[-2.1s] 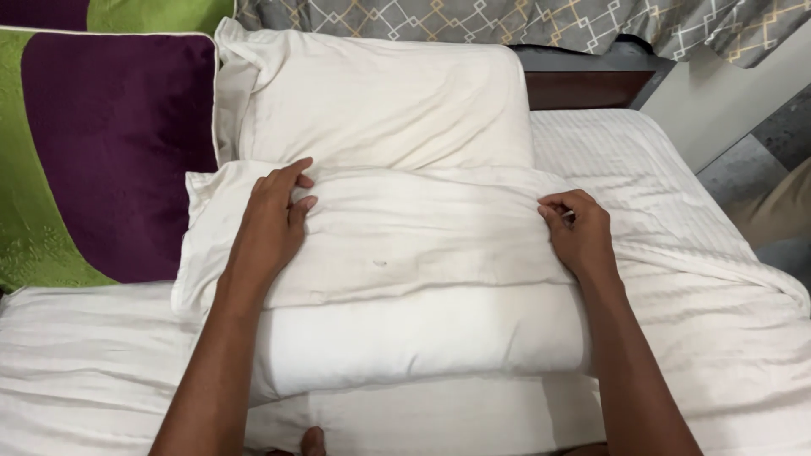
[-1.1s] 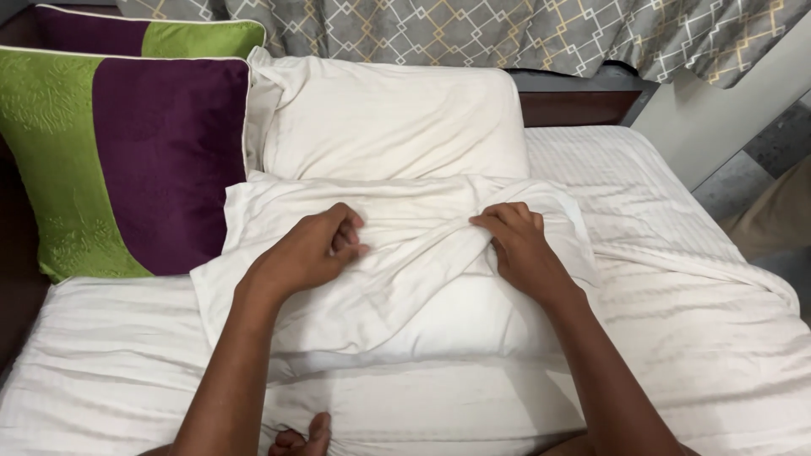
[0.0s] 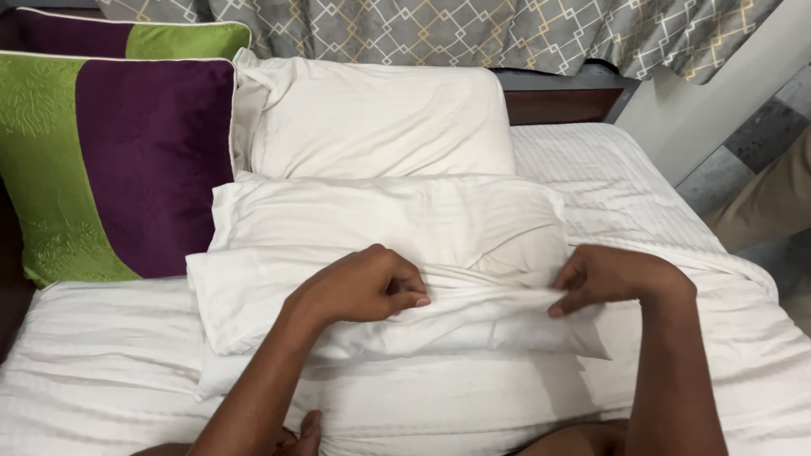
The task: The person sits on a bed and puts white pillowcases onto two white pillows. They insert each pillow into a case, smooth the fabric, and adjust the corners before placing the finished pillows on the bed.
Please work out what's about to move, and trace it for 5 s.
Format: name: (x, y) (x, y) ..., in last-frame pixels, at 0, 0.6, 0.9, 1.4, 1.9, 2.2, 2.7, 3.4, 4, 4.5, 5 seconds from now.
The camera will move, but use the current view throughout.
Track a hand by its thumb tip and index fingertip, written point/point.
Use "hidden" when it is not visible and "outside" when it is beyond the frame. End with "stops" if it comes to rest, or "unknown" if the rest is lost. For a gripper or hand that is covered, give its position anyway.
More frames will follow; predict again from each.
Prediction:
white striped pillowcase: (405, 251) (403, 268) (404, 261) (413, 259) (388, 248) (376, 251) (374, 264) (404, 261) (439, 245) (447, 260) (409, 265)
left hand: (417, 298)/(420, 297) (261, 226)/(235, 229) (230, 189)/(218, 190) (267, 196)/(255, 171) (237, 271)/(222, 278) (132, 233)/(163, 231) (221, 335)/(192, 347) (238, 242)/(220, 261) (277, 254)/(285, 263) (286, 244)/(286, 266) (300, 247)/(300, 241)
right hand: (551, 308)/(553, 296) (550, 215)/(549, 226) (585, 185)/(593, 180) (553, 192)/(563, 176) (447, 231)/(456, 205) (449, 229)/(453, 208) (462, 225)/(466, 207) (563, 233)/(571, 257) (608, 200)/(617, 226) (598, 224)/(637, 221) (504, 239)/(532, 190)

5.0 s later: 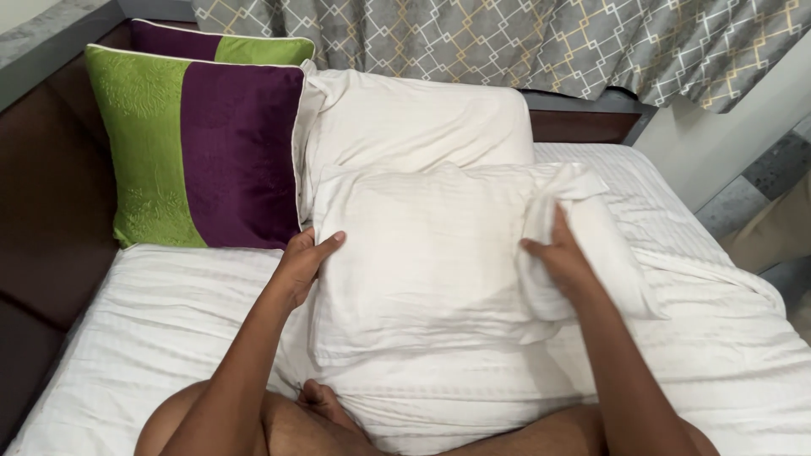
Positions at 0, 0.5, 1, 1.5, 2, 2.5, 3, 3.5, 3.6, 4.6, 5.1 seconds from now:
white striped pillowcase: (437, 260) (418, 264) (418, 267) (413, 246) (401, 198) (400, 187) (398, 181) (399, 182) (398, 183) (381, 185) (409, 173)
left hand: (345, 234)/(343, 232) (331, 245)/(332, 232) (333, 255)/(331, 246) (317, 210)/(320, 196) (398, 264)/(398, 283) (377, 248)/(375, 254) (360, 215)/(359, 211) (382, 232)/(353, 224) (385, 240)/(355, 226) (268, 216)/(262, 207) (347, 256)/(319, 256)
right hand: (524, 242)/(552, 201) (523, 239)/(520, 222) (515, 243)/(531, 237) (489, 170)/(488, 135) (443, 156)/(454, 150) (416, 259)/(422, 248) (432, 213)/(446, 233) (402, 245)/(424, 243) (403, 245)/(427, 244) (460, 193)/(462, 179) (526, 190)/(530, 165)

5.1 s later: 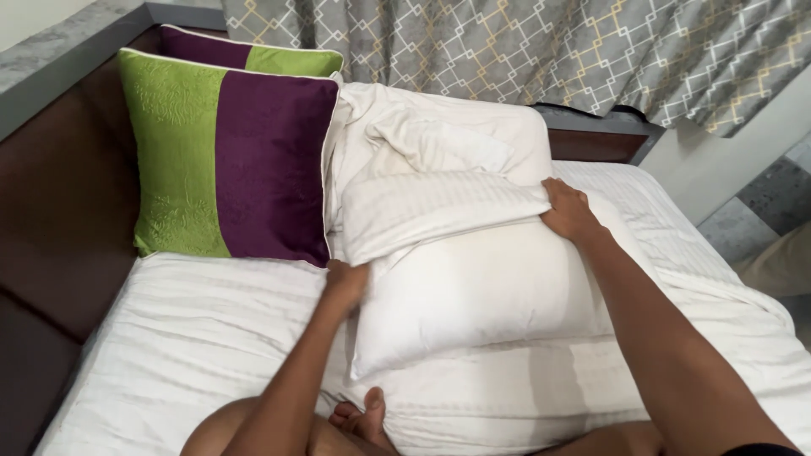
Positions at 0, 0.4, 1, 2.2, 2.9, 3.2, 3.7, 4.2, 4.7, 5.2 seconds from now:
white striped pillowcase: (428, 184) (426, 188) (447, 194) (361, 171) (383, 173) (379, 182) (375, 183) (383, 183) stops
plain white pillow: (501, 276) (510, 272) (545, 378) (453, 342) stops
left hand: (364, 263)/(335, 263) (382, 274)/(352, 281) (351, 230)/(355, 216) (303, 267)/(298, 235) (288, 274)/(292, 251) (295, 298)/(286, 280) (270, 282)/(276, 275) (297, 269)/(291, 267) (284, 274)/(282, 259) (298, 272)/(299, 263)
right hand: (541, 203)/(545, 179) (522, 220)/(524, 208) (551, 286)/(571, 293) (460, 180)/(458, 159) (460, 184)/(459, 171) (456, 215)/(455, 210) (457, 236)/(447, 227) (474, 239)/(464, 213) (465, 229)/(460, 213) (482, 241)/(478, 230)

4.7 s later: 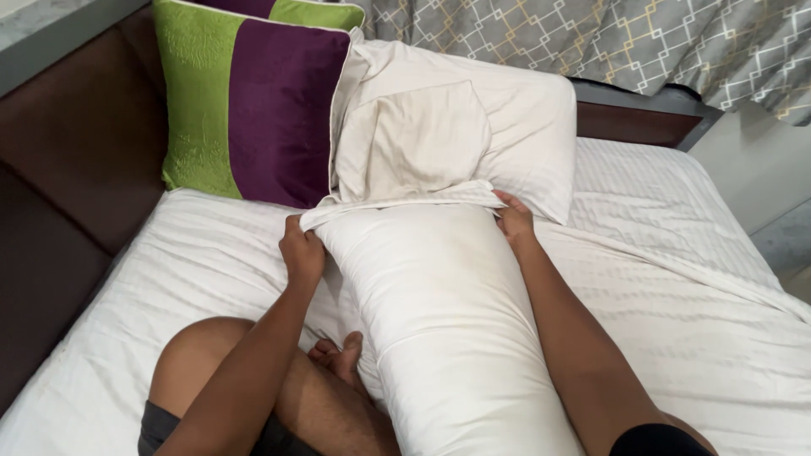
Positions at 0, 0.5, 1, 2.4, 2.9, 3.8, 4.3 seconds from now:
white striped pillowcase: (412, 148) (415, 153) (420, 145) (426, 147) (437, 152) (448, 208) (444, 205)
plain white pillow: (450, 323) (450, 323) (450, 323) (450, 323) (450, 323) (479, 367) (476, 357)
left hand: (304, 229)/(304, 215) (317, 229)/(319, 221) (331, 201)/(325, 193) (355, 213)/(346, 215) (370, 250)/(367, 247) (397, 249)/(387, 243) (381, 263)/(379, 244)
right hand: (493, 209)/(491, 193) (507, 223)/(505, 212) (509, 201)/(507, 184) (500, 200)/(518, 202) (536, 231)/(544, 230) (409, 265)/(432, 252) (425, 242)/(425, 228)

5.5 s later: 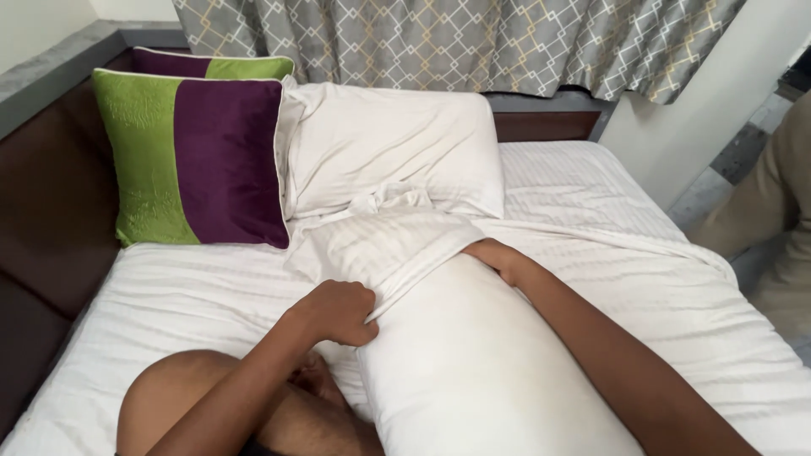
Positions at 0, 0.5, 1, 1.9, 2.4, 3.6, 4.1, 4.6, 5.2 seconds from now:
white striped pillowcase: (387, 241) (382, 229) (400, 244) (412, 173) (412, 202) (409, 210) (404, 234) (416, 238) (409, 249)
plain white pillow: (463, 348) (455, 331) (446, 333) (435, 288) (435, 309) (418, 304) (418, 340) (429, 331) (413, 336)
left hand: (370, 327)/(348, 326) (458, 243)/(461, 221) (520, 295)/(521, 287) (343, 254)/(323, 203) (344, 288)/(337, 281) (368, 288)/(373, 275) (362, 310)/(360, 288) (394, 321)/(383, 312) (515, 351)/(514, 341)
right hand: (454, 246)/(460, 247) (475, 268)/(469, 241) (457, 258)/(459, 239) (467, 225)/(464, 214) (477, 254)/(474, 248) (376, 256)/(376, 239) (417, 265)/(424, 248) (481, 274)/(473, 274) (468, 281)/(465, 267)

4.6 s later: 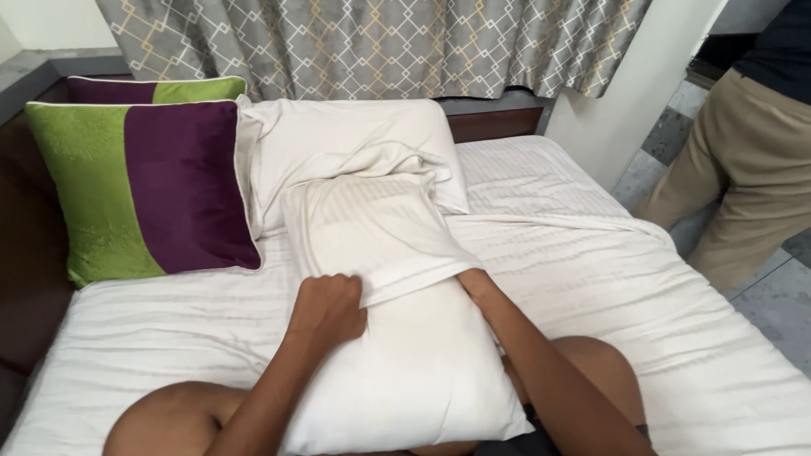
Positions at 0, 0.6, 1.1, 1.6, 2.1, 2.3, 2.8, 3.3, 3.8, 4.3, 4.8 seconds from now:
white striped pillowcase: (374, 228) (368, 239) (375, 219) (382, 209) (374, 203) (378, 196) (391, 185) (381, 201) (385, 212) (374, 210) (372, 200)
plain white pillow: (395, 314) (376, 322) (388, 314) (391, 303) (395, 292) (390, 279) (411, 246) (387, 267) (392, 273) (375, 270) (371, 265)
left hand: (359, 309)/(347, 302) (481, 322)/(480, 314) (338, 299)/(338, 275) (321, 289)/(309, 267) (318, 289)/(328, 284) (321, 288)/(333, 279) (357, 305)/(363, 294) (304, 311)/(314, 264) (315, 320)/(320, 286) (409, 269)/(425, 236) (464, 271)/(465, 265)
right hand: (443, 256)/(436, 258) (429, 263)/(425, 250) (441, 239)/(440, 223) (439, 247)/(444, 228) (332, 320)/(353, 272) (337, 275)/(358, 247) (374, 256)/(377, 249) (361, 278)/(365, 266) (441, 283)/(449, 268) (427, 282)/(430, 264) (431, 283)/(426, 280)

